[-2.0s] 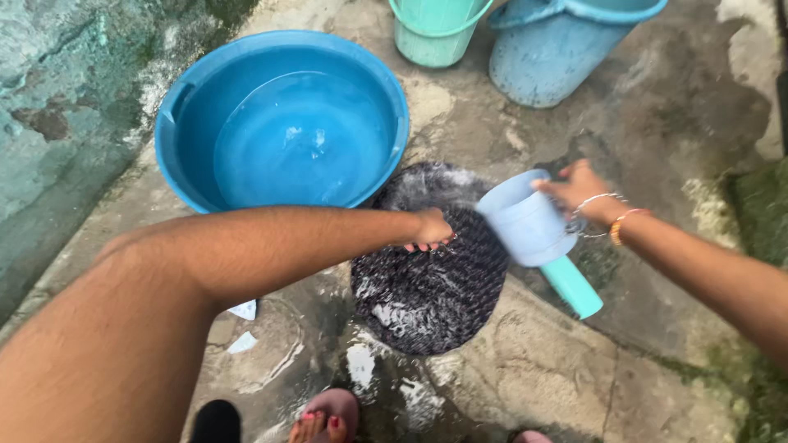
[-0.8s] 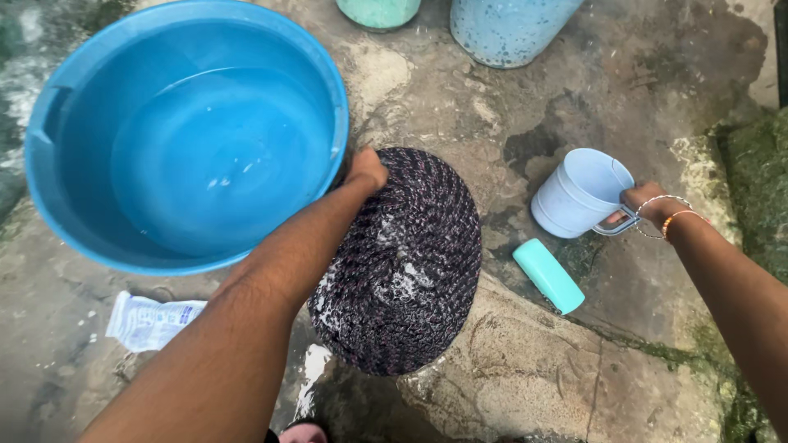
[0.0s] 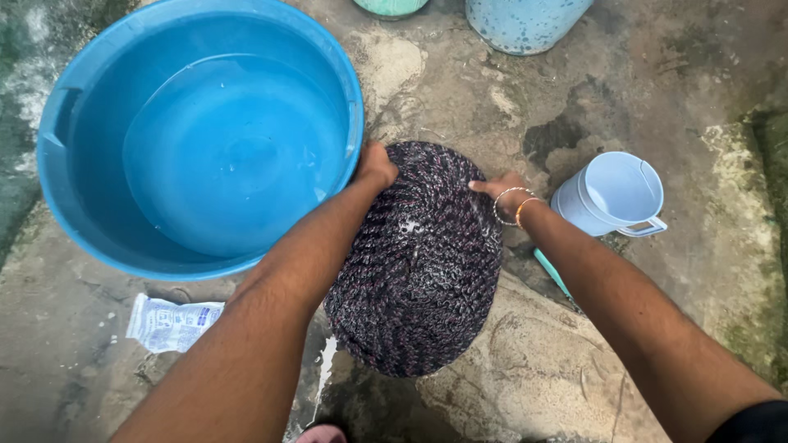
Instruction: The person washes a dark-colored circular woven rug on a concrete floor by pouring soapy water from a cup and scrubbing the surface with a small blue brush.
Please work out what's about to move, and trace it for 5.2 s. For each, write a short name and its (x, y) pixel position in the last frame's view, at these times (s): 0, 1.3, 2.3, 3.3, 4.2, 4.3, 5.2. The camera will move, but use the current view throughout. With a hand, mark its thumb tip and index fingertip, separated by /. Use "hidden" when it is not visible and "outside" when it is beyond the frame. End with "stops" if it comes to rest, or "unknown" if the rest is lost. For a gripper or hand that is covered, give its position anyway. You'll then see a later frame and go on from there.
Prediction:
dark oval woven rug: (415, 258) (460, 81) (443, 261) (438, 266) (423, 259) stops
turquoise scrub brush: (552, 272) (552, 272) (551, 289) (563, 249) (417, 329) (423, 310) (408, 313)
left hand: (391, 169)/(373, 143) (368, 40)/(381, 28) (363, 312)/(368, 303) (385, 354)/(423, 336) (374, 292)/(347, 264) (372, 292)/(345, 264) (358, 282)/(336, 256)
right hand: (470, 190)/(486, 193) (582, 46)/(595, 32) (558, 318)/(576, 270) (571, 269)/(553, 213) (427, 345)/(424, 324) (438, 338)/(445, 326) (417, 330)/(420, 311)

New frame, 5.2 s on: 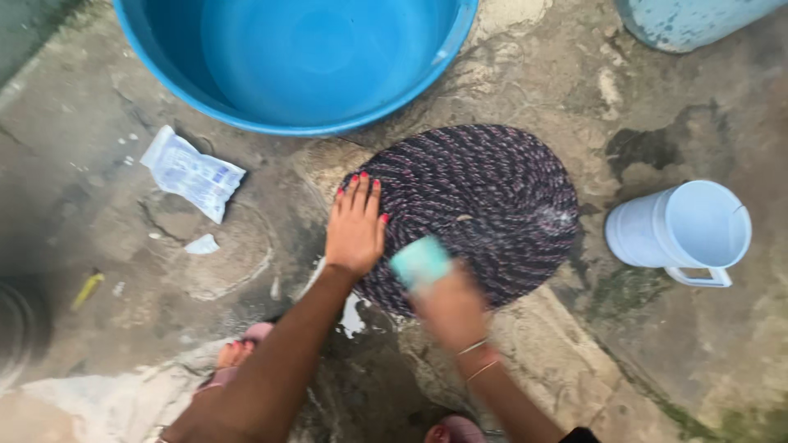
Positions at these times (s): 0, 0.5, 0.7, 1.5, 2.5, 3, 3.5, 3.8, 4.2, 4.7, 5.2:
turquoise scrub brush: (422, 265) (469, 247) (461, 265) (518, 266) (522, 299) (532, 243) (551, 229) (502, 231) (401, 284) (406, 282) (456, 268)
left hand: (384, 214)/(374, 179) (391, 216)/(385, 178) (393, 213)/(387, 181) (397, 213)/(389, 178) (396, 215)/(390, 181) (390, 217)/(388, 180) (382, 211)/(383, 179) (377, 206)/(382, 181) stops
right hand: (422, 285)/(432, 268) (455, 268)/(492, 254) (453, 292)/(454, 269) (500, 281)/(529, 282) (503, 315)/(529, 316) (510, 266)/(552, 261) (530, 234)/(560, 240) (481, 258)/(504, 257) (399, 303)/(422, 282) (403, 306)/(412, 293) (446, 286)/(479, 280)

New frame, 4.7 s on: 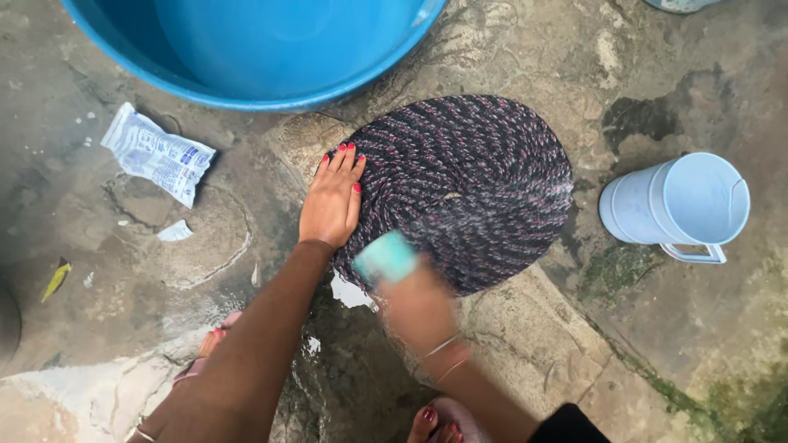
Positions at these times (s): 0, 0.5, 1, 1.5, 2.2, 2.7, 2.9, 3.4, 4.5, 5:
turquoise scrub brush: (387, 261) (441, 245) (476, 254) (505, 284) (402, 292) (350, 295) (544, 184) (490, 194) (566, 197) (554, 194)
left hand: (354, 186)/(359, 157) (354, 187)/(356, 158) (361, 188)/(353, 156) (363, 189)/(352, 152) (366, 187)/(355, 148) (362, 188)/(354, 150) (360, 189)/(353, 153) (359, 184)/(353, 147) (377, 198)/(362, 153) (374, 197)/(369, 156)
right hand: (386, 283)/(394, 270) (429, 263)/(463, 256) (459, 274)/(493, 270) (487, 298)/(517, 282) (419, 310)/(415, 282) (377, 301)/(386, 290) (529, 203)/(547, 198) (480, 217)/(499, 193) (548, 207)/(575, 173) (535, 203)/(563, 167)

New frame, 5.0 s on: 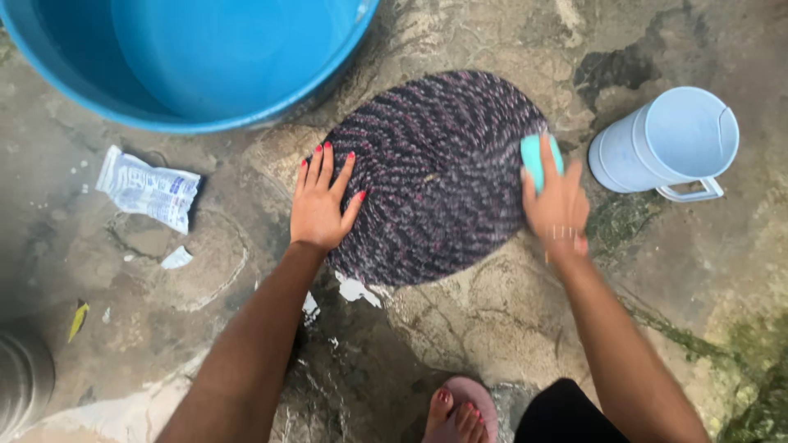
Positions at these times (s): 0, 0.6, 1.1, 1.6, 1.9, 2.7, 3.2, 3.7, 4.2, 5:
turquoise scrub brush: (540, 160) (542, 174) (531, 161) (507, 160) (389, 238) (529, 179) (501, 226) (522, 220) (540, 162) (366, 273)
left hand: (361, 194)/(349, 154) (361, 196)/(352, 158) (358, 192)/(350, 157) (346, 186)/(348, 159) (350, 187)/(350, 159) (351, 189)/(348, 160) (350, 195)/(345, 165) (349, 192)/(344, 162) (349, 193)/(345, 164) (343, 188)/(346, 160)
right hand: (523, 173)/(545, 131) (526, 184)/(548, 144) (516, 186)/(550, 162) (491, 182)/(515, 181) (396, 251)/(418, 240) (505, 201)/(541, 180) (484, 248)/(496, 212) (504, 242)/(524, 205) (526, 178)/(551, 145) (402, 265)/(417, 240)

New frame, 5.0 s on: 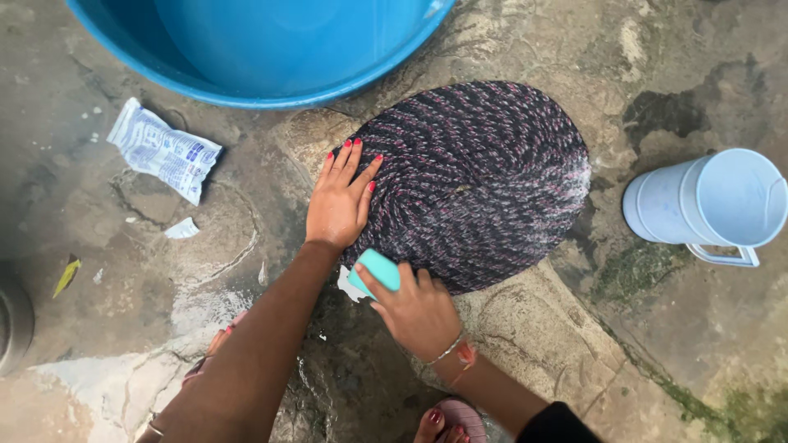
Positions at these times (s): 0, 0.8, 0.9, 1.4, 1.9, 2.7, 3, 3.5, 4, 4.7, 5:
turquoise scrub brush: (376, 274) (565, 206) (542, 219) (556, 237) (572, 217) (362, 260) (466, 211) (551, 207) (582, 177) (423, 234) (569, 199)
left hand: (368, 186)/(377, 158) (368, 185)/(377, 158) (368, 184)/(377, 157) (369, 183)/(379, 155) (372, 181)/(381, 155) (366, 172)/(366, 148) (369, 167)/(364, 152) (412, 186)/(375, 155) (392, 191)/(367, 149) (376, 187)/(375, 157) (379, 190)/(375, 159)
right hand: (414, 273)/(432, 250) (548, 219)/(568, 183) (523, 241)/(555, 218) (541, 252)/(573, 249) (552, 236)/(600, 228) (368, 282)/(386, 250) (441, 232)/(490, 222) (526, 223)/(556, 208) (548, 186)/(594, 179) (416, 251)/(456, 232) (536, 210)/(582, 196)

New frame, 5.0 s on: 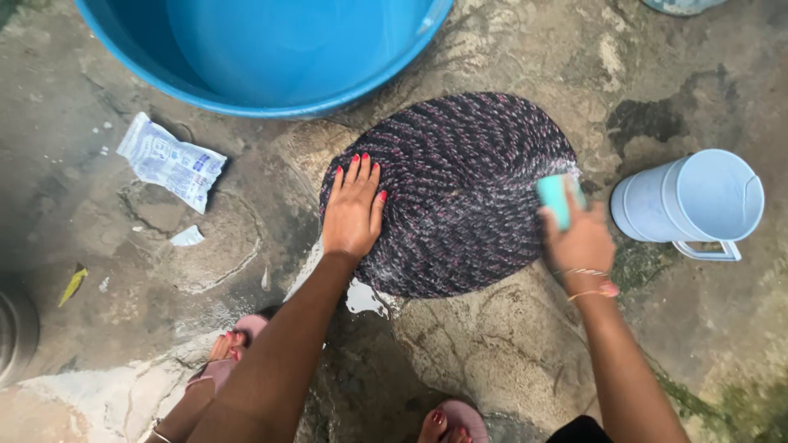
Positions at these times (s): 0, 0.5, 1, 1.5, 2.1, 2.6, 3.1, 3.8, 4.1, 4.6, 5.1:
turquoise scrub brush: (560, 199) (529, 235) (565, 245) (574, 205) (576, 177) (574, 173) (567, 175) (467, 241) (542, 227) (535, 259) (541, 230)
left hand: (379, 193)/(375, 164) (380, 196)/(375, 166) (381, 195)/(373, 165) (388, 208)/(379, 165) (379, 203)/(375, 167) (378, 202)/(375, 167) stops
right hand: (530, 210)/(572, 196) (513, 252)/(529, 214) (547, 256)/(571, 225) (557, 215)/(590, 184) (551, 186)/(575, 161) (546, 177)/(576, 162) (538, 188)/(575, 177) (468, 256)/(485, 241) (522, 246)/(558, 229) (520, 281)/(542, 251) (530, 246)/(554, 220)

